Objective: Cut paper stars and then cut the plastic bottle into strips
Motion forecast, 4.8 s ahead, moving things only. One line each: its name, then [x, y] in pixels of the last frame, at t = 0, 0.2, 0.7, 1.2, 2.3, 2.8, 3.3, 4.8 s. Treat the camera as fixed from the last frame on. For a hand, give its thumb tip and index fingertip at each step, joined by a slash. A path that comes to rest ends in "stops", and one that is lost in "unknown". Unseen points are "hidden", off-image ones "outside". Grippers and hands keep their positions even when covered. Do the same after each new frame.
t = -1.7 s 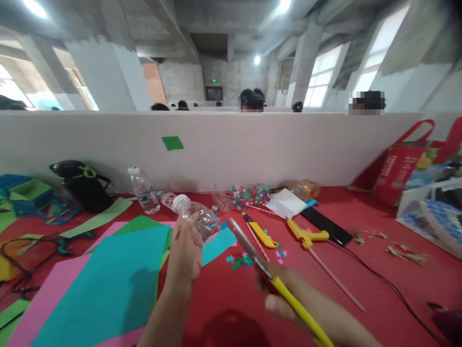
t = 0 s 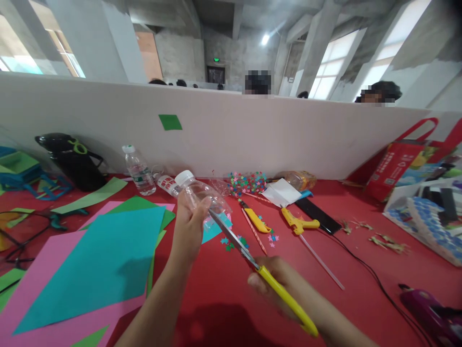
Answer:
clear cut plastic bottle top with white cap: [201, 195] [201, 194] [202, 195] [211, 200] [219, 203] [218, 204] [218, 203] [227, 208]
yellow-handled scissors: [258, 268] [258, 268] [257, 272] [258, 271] [262, 269] [262, 266] [261, 265] [266, 259]
left hand: [209, 197]/[203, 188] [210, 198]/[202, 188] [209, 198]/[202, 188] [216, 201]/[209, 191] [223, 209]/[218, 198] [222, 207]/[218, 198] [220, 208]/[217, 197] [228, 213]/[220, 189]
right hand: [244, 280]/[265, 289] [247, 278]/[264, 291] [244, 279]/[263, 293] [246, 277]/[262, 292] [253, 275]/[265, 288] [253, 272]/[267, 290] [249, 272]/[266, 288] [260, 261]/[268, 283]

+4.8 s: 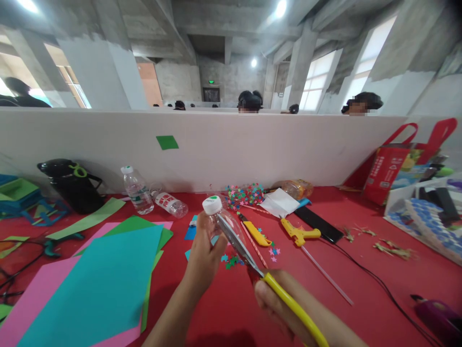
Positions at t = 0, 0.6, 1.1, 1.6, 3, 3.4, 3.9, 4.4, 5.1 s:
clear cut plastic bottle top with white cap: [224, 224] [222, 221] [222, 221] [199, 210] [237, 229] [234, 230] [190, 215] [203, 218] [198, 216]
yellow-handled scissors: [263, 276] [262, 273] [262, 272] [262, 271] [283, 245] [278, 248] [273, 275] [266, 282] [263, 285]
left hand: [224, 228]/[216, 204] [224, 231]/[218, 210] [225, 230]/[219, 210] [211, 215]/[201, 203] [245, 236]/[235, 214] [248, 231]/[237, 220] [196, 207]/[195, 207] [210, 214]/[206, 213] [209, 214]/[203, 211]
right hand: [256, 278]/[269, 303] [253, 279]/[271, 299] [250, 279]/[270, 301] [252, 271]/[259, 296] [258, 247]/[262, 257] [254, 251]/[259, 263] [266, 303]/[276, 304] [257, 297]/[276, 305] [244, 297]/[270, 305]

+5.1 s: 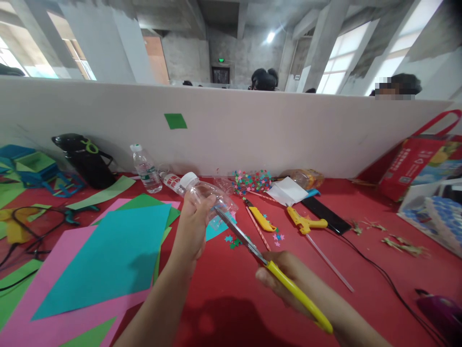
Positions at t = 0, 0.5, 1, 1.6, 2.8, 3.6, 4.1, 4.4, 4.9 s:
clear cut plastic bottle top with white cap: [205, 195] [211, 197] [217, 201] [221, 202] stops
yellow-handled scissors: [268, 264] [268, 266] [268, 267] [269, 267] [272, 264] [272, 263] [271, 261] [270, 260] [276, 242]
left hand: [216, 194]/[211, 190] [217, 196]/[211, 189] [222, 198]/[215, 192] [230, 200]/[225, 196] [229, 212]/[224, 193] [225, 212]/[221, 190] [223, 210]/[219, 190] [226, 206]/[219, 190] [225, 206]/[223, 186]
right hand: [249, 273]/[272, 283] [252, 276]/[272, 288] [251, 273]/[270, 287] [255, 273]/[272, 287] [260, 270]/[276, 285] [255, 269]/[277, 285] [255, 269]/[278, 285] [257, 269]/[273, 287] [267, 245]/[272, 264]

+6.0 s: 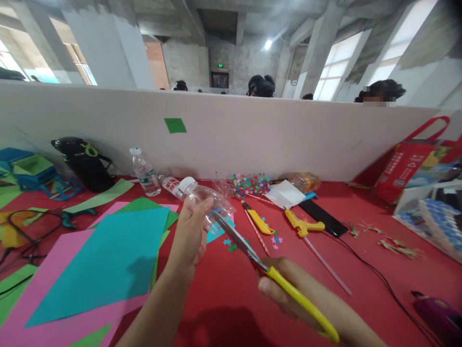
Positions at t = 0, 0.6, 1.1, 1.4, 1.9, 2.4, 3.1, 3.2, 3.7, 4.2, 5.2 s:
clear cut plastic bottle top with white cap: [206, 200] [207, 199] [201, 199] [206, 200] [214, 204] [213, 204] [216, 204] [218, 205] [217, 205] [228, 211] [200, 196]
yellow-handled scissors: [268, 270] [269, 271] [266, 273] [268, 275] [267, 274] [268, 274] [268, 273] [269, 272] [269, 271] [272, 266] [276, 258]
left hand: [215, 197]/[210, 193] [217, 197]/[210, 191] [213, 197]/[208, 191] [218, 201]/[211, 193] [225, 203]/[215, 193] [224, 204]/[215, 193] [229, 209]/[222, 197] [230, 211]/[224, 198] [224, 215]/[218, 194] [236, 219]/[230, 200] [217, 204]/[206, 185]
right hand: [259, 280]/[275, 293] [258, 279]/[279, 296] [252, 284]/[273, 297] [255, 283]/[272, 297] [257, 281]/[273, 295] [252, 281]/[273, 296] [255, 282]/[274, 296] [255, 282]/[275, 296] [257, 280]/[279, 295] [264, 270]/[279, 291] [271, 262]/[273, 287]

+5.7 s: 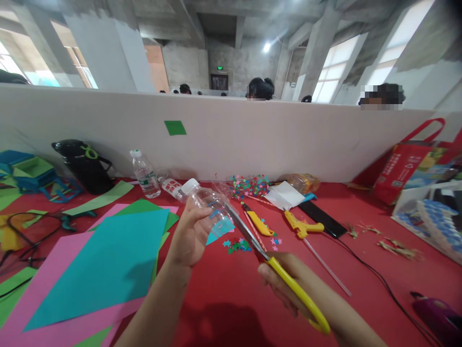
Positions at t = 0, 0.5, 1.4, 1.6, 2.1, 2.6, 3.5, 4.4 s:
clear cut plastic bottle top with white cap: [207, 203] [220, 211] [198, 201] [187, 198] [204, 203] [201, 201] [200, 202] [212, 206]
yellow-handled scissors: [269, 259] [279, 246] [265, 270] [264, 278] [265, 273] [264, 274] [264, 279] [265, 281]
left hand: [211, 209]/[210, 186] [221, 210]/[219, 197] [203, 193]/[202, 192] [194, 191]/[194, 190] [211, 198]/[208, 194] [210, 198]/[205, 193] [212, 202]/[208, 193] [222, 209]/[215, 197]
right hand: [254, 265]/[269, 284] [258, 249]/[263, 265] [258, 307]/[266, 290] [256, 304]/[268, 301] [253, 290]/[266, 297] [248, 284]/[267, 299] [249, 291]/[266, 302] [252, 287]/[266, 299]

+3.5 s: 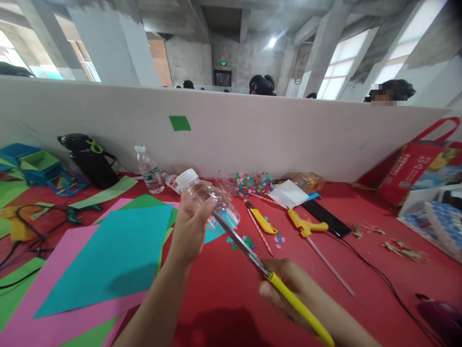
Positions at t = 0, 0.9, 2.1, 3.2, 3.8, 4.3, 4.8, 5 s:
clear cut plastic bottle top with white cap: [206, 198] [218, 202] [223, 205] [226, 207] [219, 201] [224, 206] [214, 202] [201, 198]
yellow-handled scissors: [269, 276] [271, 278] [277, 271] [273, 267] [282, 249] [274, 248] [273, 255] [278, 270]
left hand: [218, 198]/[214, 189] [229, 205]/[221, 193] [226, 212]/[222, 193] [231, 213]/[230, 197] [217, 199]/[218, 186] [224, 208]/[224, 188] [220, 197]/[216, 194] [207, 190]/[206, 190]
right hand: [255, 287]/[271, 298] [259, 284]/[271, 295] [265, 276]/[280, 293] [261, 269]/[271, 290] [268, 250]/[276, 278] [258, 253]/[271, 268] [260, 266]/[276, 278] [266, 294]/[277, 287]

